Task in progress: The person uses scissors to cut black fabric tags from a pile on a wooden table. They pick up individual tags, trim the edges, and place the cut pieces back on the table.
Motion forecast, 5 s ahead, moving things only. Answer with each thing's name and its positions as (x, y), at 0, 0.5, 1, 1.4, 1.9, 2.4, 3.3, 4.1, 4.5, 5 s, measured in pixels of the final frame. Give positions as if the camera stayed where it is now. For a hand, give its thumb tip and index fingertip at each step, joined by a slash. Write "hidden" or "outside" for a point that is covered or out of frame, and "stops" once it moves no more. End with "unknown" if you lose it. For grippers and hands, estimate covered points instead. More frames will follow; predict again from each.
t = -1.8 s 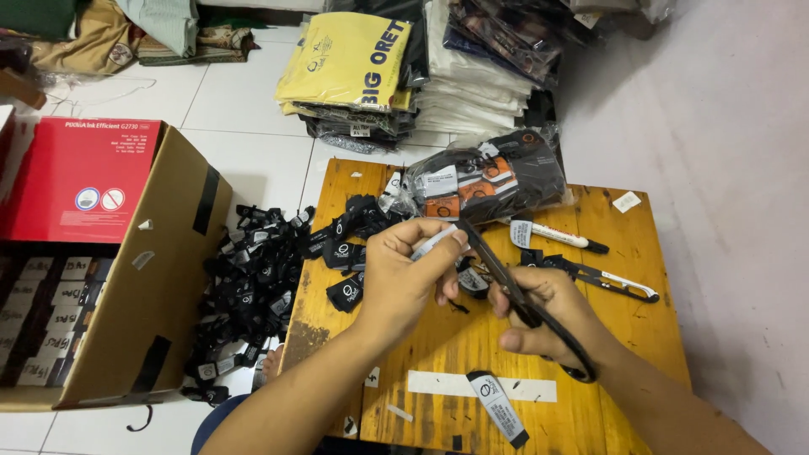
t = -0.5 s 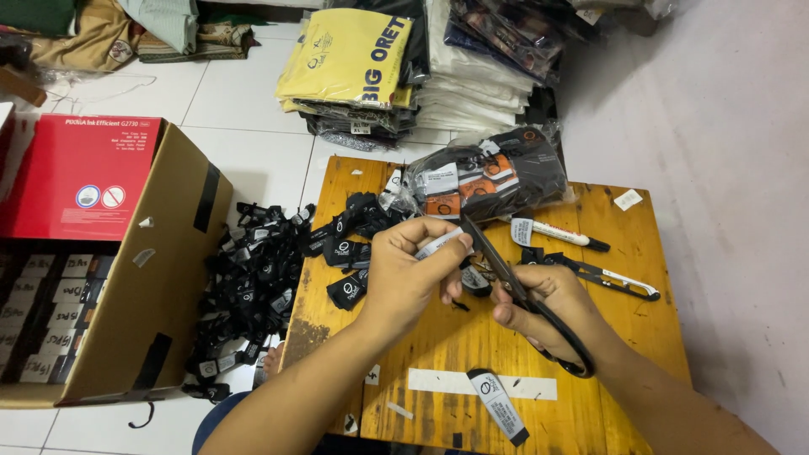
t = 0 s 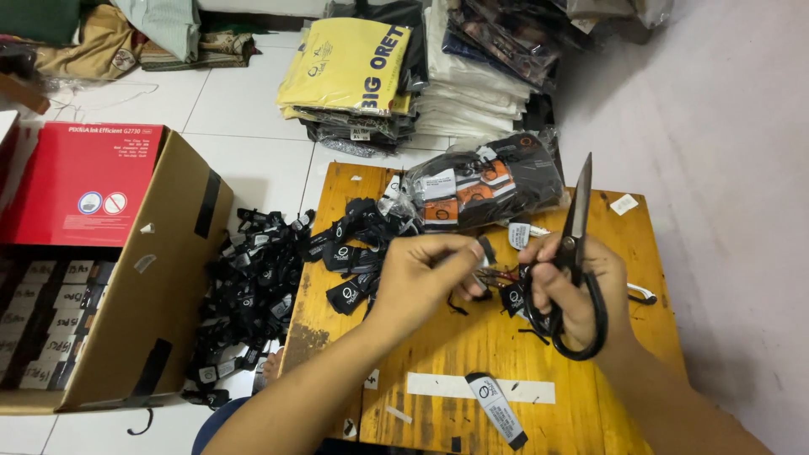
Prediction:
black-handled scissors: (571, 257) (588, 248) (596, 243) (601, 236) (636, 233) (568, 254) (559, 258) (560, 263) (561, 259) (524, 292)
black and white fabric tag: (470, 253) (520, 260) (549, 263) (526, 271) (538, 284) hidden hidden hidden hidden hidden
black and white fabric tag: (497, 409) (497, 409) (497, 409) (497, 409) (541, 336) (512, 262) (457, 251) (480, 275) (476, 272) (435, 240)
left hand: (477, 257)/(484, 248) (488, 261)/(497, 250) (473, 315)/(479, 300) (505, 369)/(509, 339) (500, 345)/(504, 338) (493, 265)/(483, 250) (467, 236)/(469, 236) (497, 284)/(497, 280) (495, 273)/(501, 275) (465, 235)/(471, 231)
right hand: (534, 266)/(539, 263) (545, 260)/(563, 257) (569, 258)/(579, 250) (570, 240)/(578, 239) (592, 222)/(602, 232) (510, 270)/(542, 257) (509, 268)/(532, 261) (514, 275)/(536, 271) (519, 266)/(537, 264) (494, 350)/(502, 301)

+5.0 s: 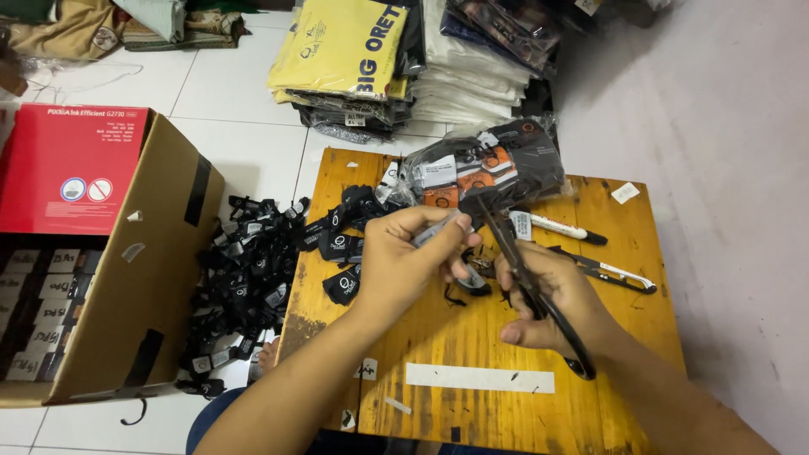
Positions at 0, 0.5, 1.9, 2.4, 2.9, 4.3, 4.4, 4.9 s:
black-handled scissors: (527, 283) (527, 283) (526, 289) (542, 273) (568, 251) (568, 278) (577, 269) (578, 259)
black and white fabric tag: (437, 230) (445, 240) (441, 243) (448, 237) (481, 264) (488, 270) (476, 292) (509, 263)
left hand: (469, 225)/(475, 220) (479, 235)/(484, 235) (479, 238)/(484, 238) (479, 235)/(486, 226) (503, 276)/(514, 237) (488, 245)/(487, 201) (493, 259)/(495, 199) (520, 266)/(528, 257)
right hand: (496, 343)/(504, 292) (491, 316)/(507, 301) (497, 337)/(506, 309) (506, 302)/(513, 284) (520, 266)/(539, 258) (517, 298)/(544, 296) (532, 276)/(550, 278) (521, 270)/(552, 275)

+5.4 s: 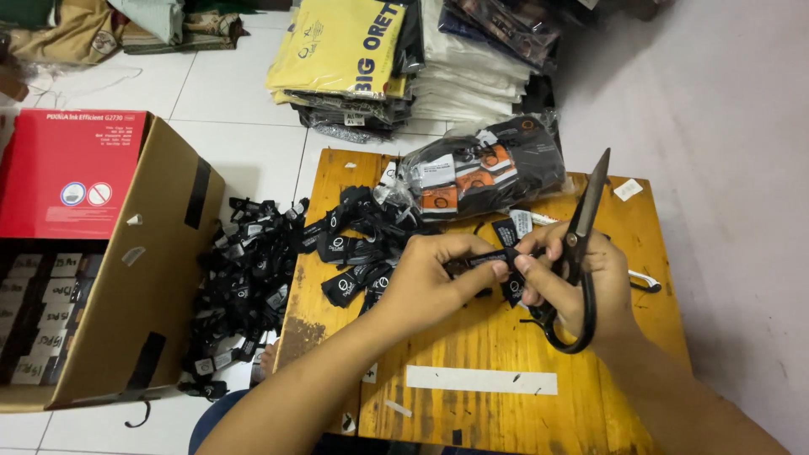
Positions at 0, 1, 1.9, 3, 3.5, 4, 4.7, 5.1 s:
black-handled scissors: (573, 250) (539, 285) (522, 287) stops
black and white fabric tag: (480, 260) (448, 231) (439, 228) stops
left hand: (506, 268)/(508, 261) (473, 232)/(478, 227) (467, 226)/(466, 233) (472, 228)/(471, 227) stops
right hand: (520, 261)/(549, 263) (520, 355)/(506, 290) (484, 312)/(504, 305) (485, 301)/(505, 307) (489, 302)/(510, 308) (488, 298)/(509, 308) (486, 312)/(515, 308) (486, 330)/(508, 307)

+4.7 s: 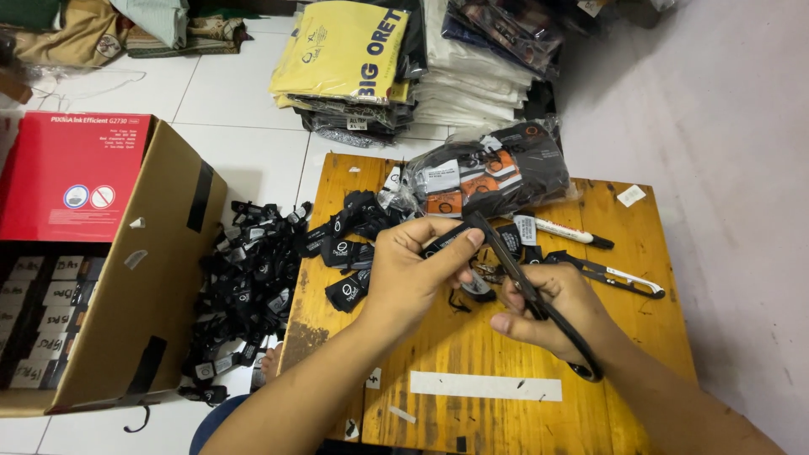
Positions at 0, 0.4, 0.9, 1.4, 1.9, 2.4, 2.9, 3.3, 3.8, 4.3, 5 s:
black-handled scissors: (528, 292) (532, 292) (532, 295) (531, 294) (534, 297) (533, 295) (532, 295) (621, 230) (602, 239) (606, 241) (591, 267)
black and white fabric tag: (446, 238) (446, 238) (446, 238) (447, 240) (447, 241) (450, 243) (450, 242) (450, 231) (474, 234) (473, 209) (414, 212)
left hand: (481, 237)/(478, 233) (480, 236)/(480, 230) (480, 236)/(478, 234) (483, 240)/(478, 235) (482, 241)/(480, 236) (486, 246)/(483, 241) (485, 245)/(483, 240) (473, 229)/(481, 225) (475, 223)/(482, 219) (456, 219)/(454, 230) (429, 201)/(454, 213)
right hand: (492, 318)/(522, 315) (493, 336)/(514, 313) (495, 338)/(518, 317) (492, 318)/(523, 314) (498, 356)/(520, 325) (495, 326)/(526, 317) (496, 316)/(527, 317) (560, 247)/(601, 202) (580, 262)/(593, 203) (572, 250)/(594, 203) (613, 299)/(588, 224)

